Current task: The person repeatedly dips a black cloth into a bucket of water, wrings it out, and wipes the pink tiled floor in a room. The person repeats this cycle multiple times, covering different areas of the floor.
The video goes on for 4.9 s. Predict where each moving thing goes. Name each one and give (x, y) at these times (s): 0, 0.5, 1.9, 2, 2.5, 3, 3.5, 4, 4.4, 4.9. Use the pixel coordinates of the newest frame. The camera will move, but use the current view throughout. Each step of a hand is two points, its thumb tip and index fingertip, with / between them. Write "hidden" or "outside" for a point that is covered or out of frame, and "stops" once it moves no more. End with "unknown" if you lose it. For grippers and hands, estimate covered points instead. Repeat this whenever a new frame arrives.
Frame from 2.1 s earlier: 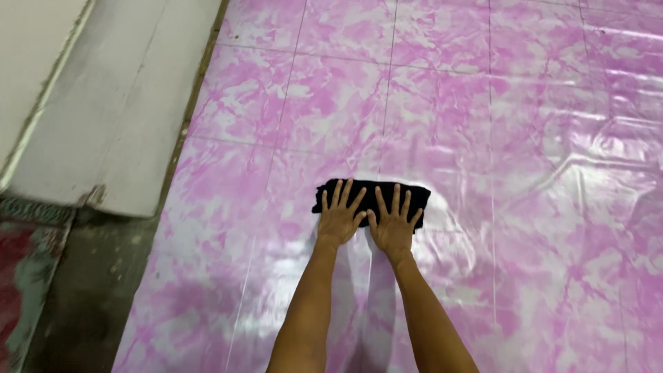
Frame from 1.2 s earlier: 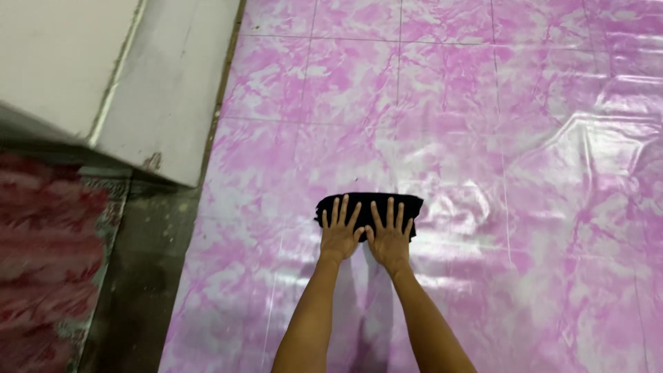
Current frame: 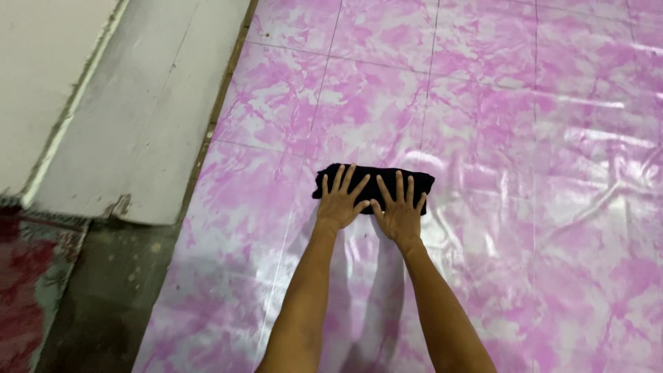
black cloth: (373, 189) (367, 213) (333, 189) (334, 187) (331, 224) (320, 270) (318, 245) (326, 178) (319, 204) (287, 275)
left hand: (370, 200)/(369, 176) (362, 229)/(362, 203) (328, 208)/(330, 179) (328, 204)/(331, 175) (326, 243)/(325, 215) (315, 294)/(314, 262) (314, 259)/(312, 231) (323, 185)/(322, 164) (313, 215)/(312, 192) (281, 293)/(280, 263)
right hand: (372, 202)/(378, 178) (363, 228)/(371, 203) (330, 207)/(336, 181) (331, 202)/(337, 177) (327, 242)/(333, 215) (323, 290)/(325, 260) (318, 259)/(322, 231) (326, 189)/(331, 165) (316, 217)/(322, 192) (290, 293)/(292, 263)

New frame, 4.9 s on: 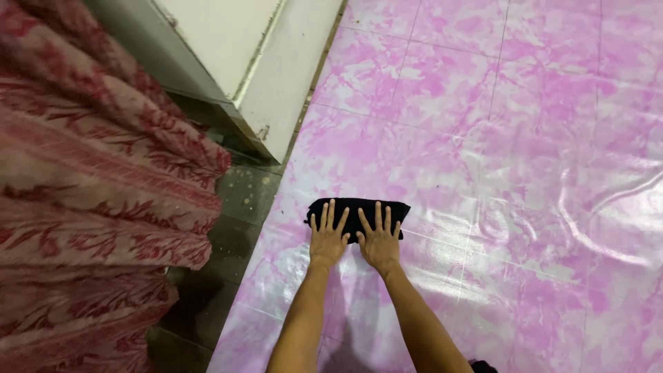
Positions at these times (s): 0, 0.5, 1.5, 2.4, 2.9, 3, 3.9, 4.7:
black cloth: (355, 219) (361, 203) (354, 160) (334, 206) (339, 160) (339, 150) (337, 194) (330, 202)
left hand: (349, 233)/(349, 209) (355, 216)/(354, 194) (351, 172)/(348, 153) (332, 222)/(325, 199) (337, 170)/(328, 149) (337, 158)/(329, 138) (334, 209)/(328, 188) (326, 214)/(319, 188)
right hand: (358, 232)/(359, 209) (361, 219)/(365, 196) (356, 173)/(359, 153) (340, 227)/(342, 205) (341, 172)/(343, 152) (341, 161)/(344, 141) (340, 210)/(340, 187) (334, 218)/(336, 194)

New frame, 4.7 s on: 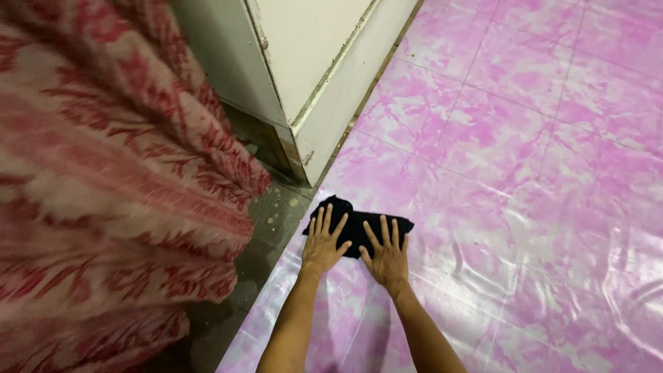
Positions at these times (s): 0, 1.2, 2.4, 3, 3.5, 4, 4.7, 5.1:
black cloth: (356, 230) (370, 210) (406, 212) (409, 202) (411, 256) (410, 271) (448, 194) (437, 236)
left hand: (351, 242)/(346, 214) (368, 223)/(361, 200) (400, 222)/(401, 199) (402, 214)/(402, 195) (405, 275)/(405, 251) (405, 288)/(409, 263) (441, 204)/(444, 185) (429, 251)/(431, 229)
right hand: (359, 248)/(364, 222) (373, 231)/(377, 208) (406, 229)/(413, 205) (409, 219)/(415, 199) (414, 280)/(420, 256) (410, 294)/(414, 268) (445, 208)/(454, 186) (437, 254)/(443, 232)

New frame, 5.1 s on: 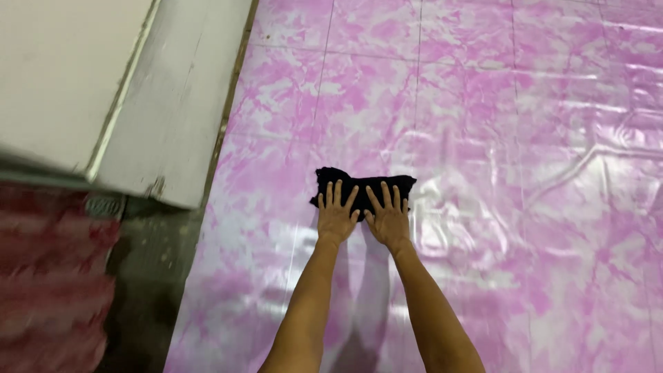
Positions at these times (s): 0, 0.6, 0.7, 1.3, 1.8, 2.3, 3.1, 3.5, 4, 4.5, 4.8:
black cloth: (363, 194) (361, 255) (360, 255) (374, 181) (380, 159) (382, 233) (409, 221) (424, 170) (423, 197) (409, 256) (412, 264)
left hand: (358, 210)/(357, 188) (353, 281)/(357, 256) (354, 279)/(355, 253) (369, 194)/(369, 174) (377, 174)/(375, 155) (375, 254)/(376, 228) (402, 235)/(404, 211) (416, 184)/(418, 162) (413, 214)/(416, 190) (395, 276)/(403, 249) (403, 285)/(408, 261)
right hand: (365, 211)/(367, 188) (366, 274)/(369, 246) (364, 274)/(365, 247) (374, 195)/(380, 172) (381, 172)/(386, 152) (382, 250)/(388, 226) (409, 234)/(416, 210) (423, 180)/(431, 160) (423, 210)/(430, 189) (409, 276)/(416, 251) (410, 283)/(421, 258)

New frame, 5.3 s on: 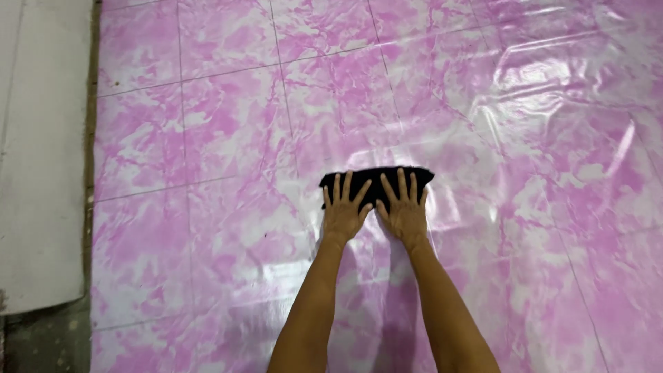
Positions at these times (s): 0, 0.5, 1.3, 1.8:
black cloth: (375, 186) (379, 168) (377, 279) (360, 275)
left hand: (372, 204)/(370, 180) (374, 187)/(374, 167) (357, 282)/(363, 261) (361, 288)/(377, 270)
right hand: (377, 202)/(382, 176) (381, 182)/(385, 161) (395, 283)/(395, 278) (376, 277)/(377, 245)

